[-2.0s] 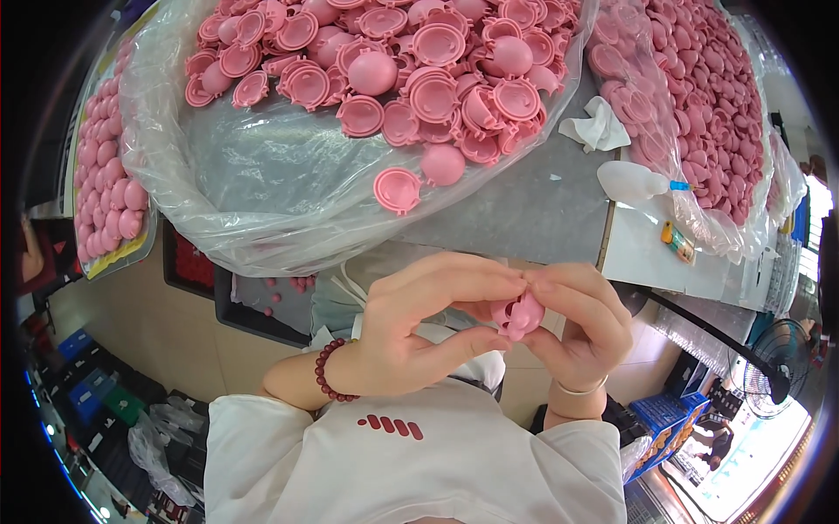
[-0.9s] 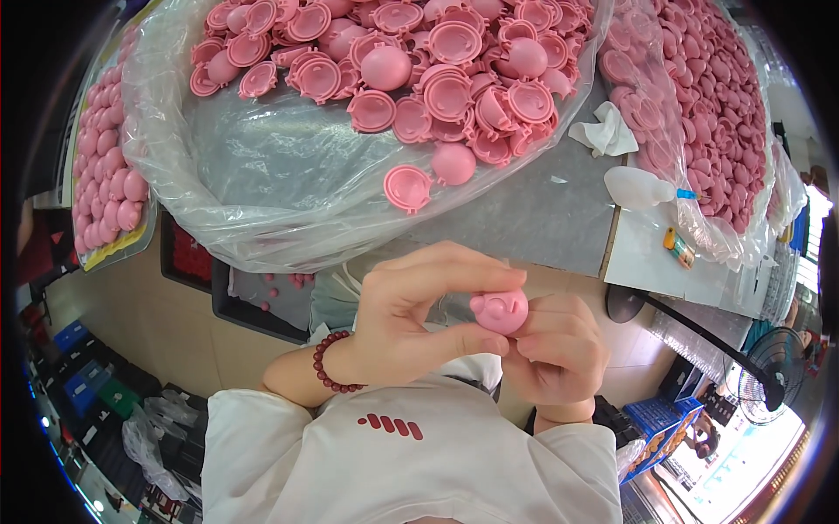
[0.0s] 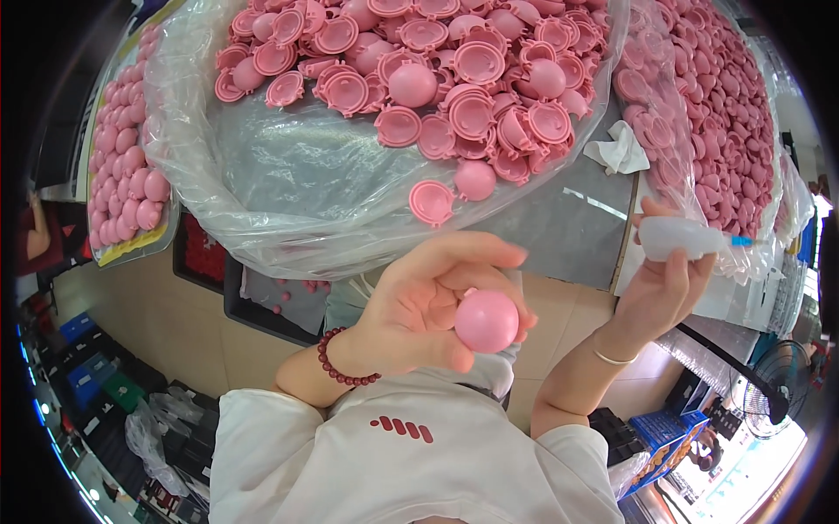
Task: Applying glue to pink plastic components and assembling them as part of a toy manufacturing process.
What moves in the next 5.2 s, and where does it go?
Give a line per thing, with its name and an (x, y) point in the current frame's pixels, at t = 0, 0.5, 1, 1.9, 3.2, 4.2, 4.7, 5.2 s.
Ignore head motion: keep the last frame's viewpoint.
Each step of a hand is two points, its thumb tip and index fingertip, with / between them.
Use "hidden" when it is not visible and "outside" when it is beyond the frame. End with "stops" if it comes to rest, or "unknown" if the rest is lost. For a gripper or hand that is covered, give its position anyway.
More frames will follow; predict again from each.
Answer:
white glue bottle with blue nozzle: (684, 238) (663, 232) (653, 231) (609, 340) (624, 407) (613, 414) (638, 199) (640, 199)
round pink plastic toy: (486, 321) (444, 372) (136, 149) hidden hidden hidden hidden hidden
pink rimmed half shell with pegs: hidden hidden hidden (512, 299) (509, 323) (490, 314) (492, 311) (496, 318)
left hand: (466, 364)/(494, 286) (439, 432)/(461, 354) (145, 158)/(125, 139) (484, 329)/(473, 327) (484, 362)/(498, 294) (470, 341)/(477, 285) (456, 322)/(490, 251) (469, 360)/(486, 268)
right hand: (686, 244)/(686, 217) (673, 240)/(677, 197) (662, 238)/(664, 196) (624, 357)/(615, 251) (603, 492)/(627, 351) (599, 477)/(606, 364) (628, 213)/(658, 188) (716, 150)/(719, 135)

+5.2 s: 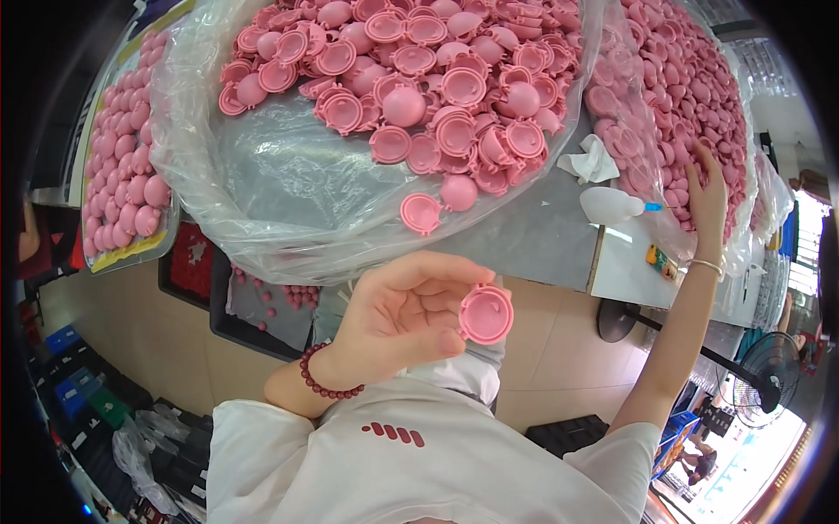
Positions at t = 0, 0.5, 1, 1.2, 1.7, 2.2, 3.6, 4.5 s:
white glue bottle with blue nozzle: (612, 206) (612, 206) (612, 206) (612, 206) (612, 206) (612, 206) (612, 206) (627, 235)
pink rimmed half shell with pegs: (486, 314) (492, 310) (496, 320) (499, 323) (513, 341) (532, 342) (521, 339) (142, 175)
pink domed half shell: hidden (681, 245) (626, 255) (629, 256) (528, 342) (539, 337) (524, 334) (141, 172)
left hand: (463, 353)/(475, 271) (467, 342)/(485, 267) (474, 361)/(486, 277) (476, 363)/(488, 281) (496, 368)/(516, 304) (512, 363)/(530, 306) (514, 385)/(534, 315) (149, 174)/(138, 144)
right hand: (692, 159)/(695, 144) (688, 241)/(686, 231) (626, 261)/(634, 240) (627, 267)/(637, 245) (518, 355)/(536, 331) (511, 336)/(534, 317) (599, 382)/(621, 285) (631, 234)/(629, 214)

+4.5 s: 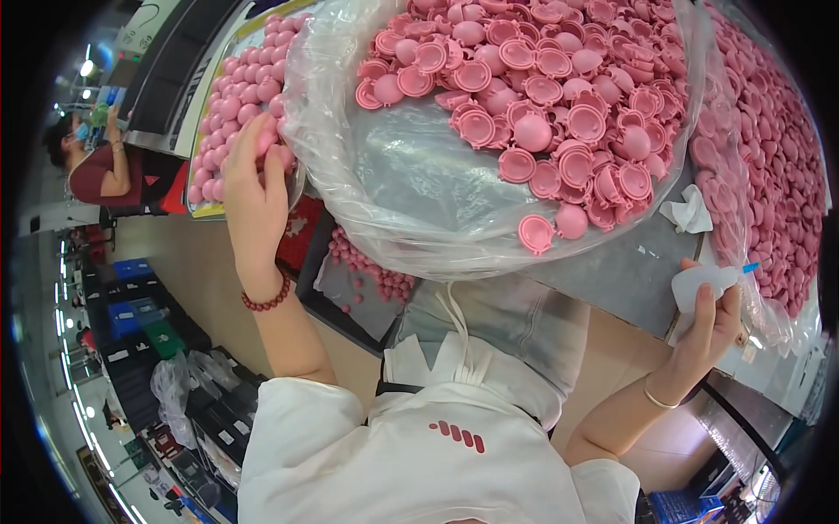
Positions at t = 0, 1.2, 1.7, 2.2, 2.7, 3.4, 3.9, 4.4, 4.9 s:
white glue bottle with blue nozzle: (705, 284) (694, 291) (706, 294) (695, 290) (704, 296) (692, 301) (688, 306) (697, 307) (695, 305)
heap of pink rimmed half shells: (544, 98) (523, 111) (531, 105) (528, 97) (500, 98) (509, 102) (505, 85) (508, 105) (506, 85)
left hand: (277, 145)/(268, 117) (474, 117)/(499, 63) (633, 167)/(676, 127) (579, 126)/(597, 88) outside outside outside outside outside
right hand: (710, 286)/(711, 265) (688, 292)/(692, 284) (699, 294)/(705, 290) (686, 297)/(697, 281) (698, 298)/(704, 293) (684, 304)/(694, 303) (675, 310)/(693, 300) (690, 311)/(695, 303) (683, 309)/(699, 297)

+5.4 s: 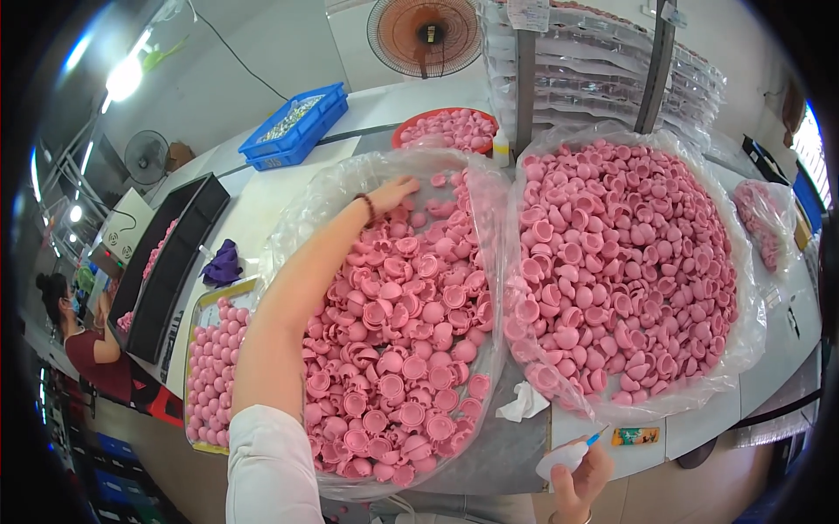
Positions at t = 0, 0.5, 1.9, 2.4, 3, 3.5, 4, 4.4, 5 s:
heap of pink rimmed half shells: (396, 341) (407, 343) (402, 345) (389, 351) (382, 346) (406, 352) (405, 351) (391, 359) (376, 365)
left hand: (420, 181)/(420, 178) (495, 192)/(497, 191) (506, 177)/(505, 186) (411, 281)/(402, 270) (393, 191)/(392, 203) (503, 203)/(506, 199) (499, 218)/(506, 215) (459, 248)/(463, 243) (363, 339)/(389, 318)

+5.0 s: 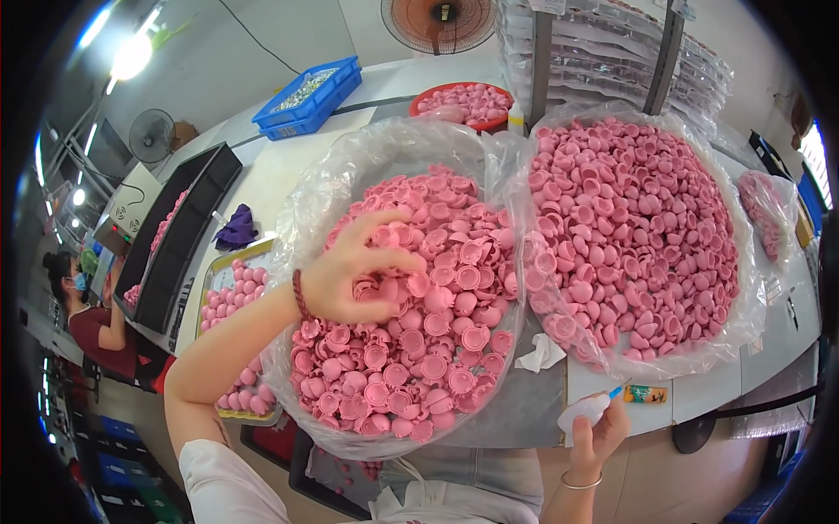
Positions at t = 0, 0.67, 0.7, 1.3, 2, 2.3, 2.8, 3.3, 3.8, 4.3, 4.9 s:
heap of pink rimmed half shells: (404, 312) (405, 321) (405, 319) (409, 315) (400, 325) (403, 332) (402, 339) (399, 322) (403, 329) stops
left hand: (391, 287)/(419, 265) (480, 208)/(476, 208) (473, 210)/(470, 214) (408, 195)/(414, 176) (418, 216)/(418, 226) (385, 289)/(394, 274) (356, 290)/(370, 258) (389, 183)/(400, 180) (415, 217)/(420, 220) (405, 326)/(410, 306) (322, 360)/(318, 344)

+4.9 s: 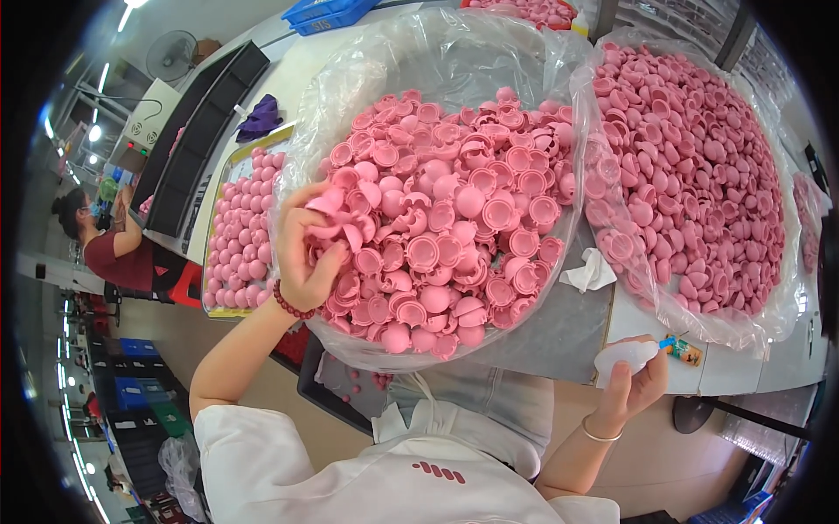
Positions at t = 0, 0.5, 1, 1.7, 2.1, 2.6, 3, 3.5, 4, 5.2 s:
left hand: (340, 245)/(337, 226) (353, 249)/(339, 179) (422, 85)/(436, 93) (437, 139)/(435, 140) (532, 83)/(529, 90) (569, 124)/(560, 116) (515, 97)/(521, 96) (572, 147)/(559, 126) (553, 159)/(550, 135) (558, 138)/(558, 112)
right hand: (624, 360)/(629, 348) (622, 362)/(628, 347) (617, 357)/(627, 343) (619, 362)/(623, 350) (615, 362)/(624, 347) (610, 362)/(625, 353) stops

